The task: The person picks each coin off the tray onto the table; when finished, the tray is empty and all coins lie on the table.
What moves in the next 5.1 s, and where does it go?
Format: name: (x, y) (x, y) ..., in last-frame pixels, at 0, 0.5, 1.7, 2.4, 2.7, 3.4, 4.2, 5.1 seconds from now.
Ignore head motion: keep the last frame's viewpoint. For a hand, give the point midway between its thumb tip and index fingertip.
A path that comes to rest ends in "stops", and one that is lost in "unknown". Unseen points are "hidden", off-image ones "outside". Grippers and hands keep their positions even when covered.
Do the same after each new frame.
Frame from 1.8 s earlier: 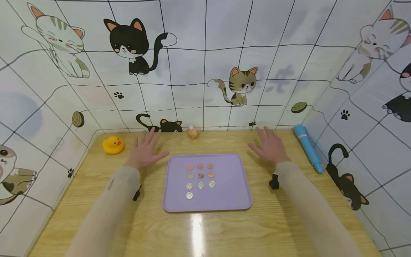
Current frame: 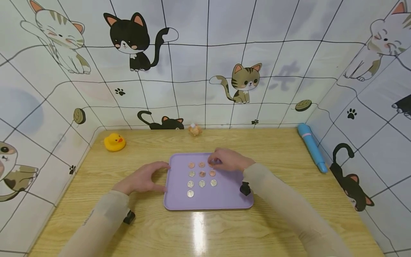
copper coin: (212, 165) (212, 165) (233, 157) (253, 161) (252, 162) (251, 162) hidden (251, 162)
right hand: (212, 165) (213, 166) (235, 157) (254, 161) (254, 161) (253, 161) (240, 153) (202, 164)

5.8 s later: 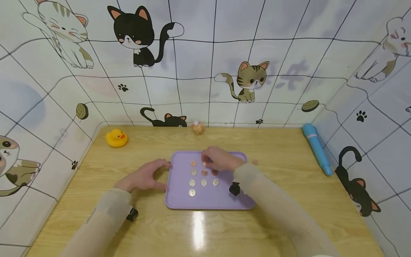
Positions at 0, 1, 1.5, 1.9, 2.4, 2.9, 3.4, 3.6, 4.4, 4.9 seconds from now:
copper coin: (204, 164) (209, 164) (225, 161) (241, 159) (256, 159) (265, 161) stops
right hand: (206, 166) (210, 165) (226, 161) (243, 158) (257, 158) (267, 160) stops

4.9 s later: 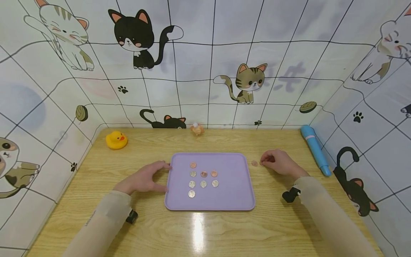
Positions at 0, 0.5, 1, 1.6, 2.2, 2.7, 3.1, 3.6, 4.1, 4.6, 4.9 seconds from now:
copper coin: (193, 165) (193, 165) (193, 165) (193, 165) (193, 165) (193, 166) (194, 166) (195, 166) (201, 166) (220, 165) (233, 163)
right hand: (265, 163) (259, 157) (233, 162) (209, 164) (193, 166) (195, 167) (196, 167) (198, 167) (202, 167) (220, 165) (234, 163)

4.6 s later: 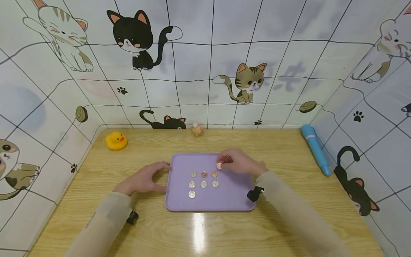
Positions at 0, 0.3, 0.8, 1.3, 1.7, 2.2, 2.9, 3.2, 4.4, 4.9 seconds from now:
copper coin: (220, 166) (233, 164) (253, 161) (267, 161) (271, 163) (271, 163) (270, 164) (270, 164) hidden (271, 165)
right hand: (220, 166) (234, 163) (255, 161) (269, 160) (273, 162) (273, 162) (273, 163) (273, 164) (239, 165) (224, 173)

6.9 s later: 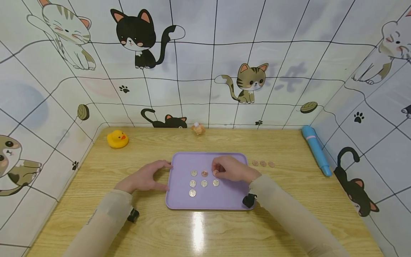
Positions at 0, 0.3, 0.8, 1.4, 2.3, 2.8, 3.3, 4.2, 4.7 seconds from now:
copper coin: (215, 173) (216, 173) (218, 172) (230, 169) (260, 168) (259, 172) stops
right hand: (217, 174) (217, 174) (219, 173) (231, 169) (261, 168) (260, 173) stops

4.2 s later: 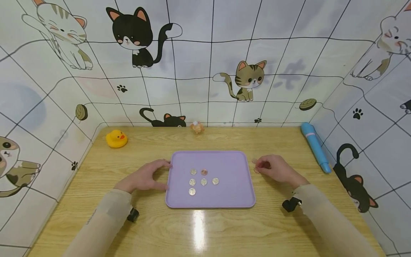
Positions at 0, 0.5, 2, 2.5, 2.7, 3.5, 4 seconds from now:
right hand: (259, 170) (259, 169) (235, 166) (211, 172) (208, 173) stops

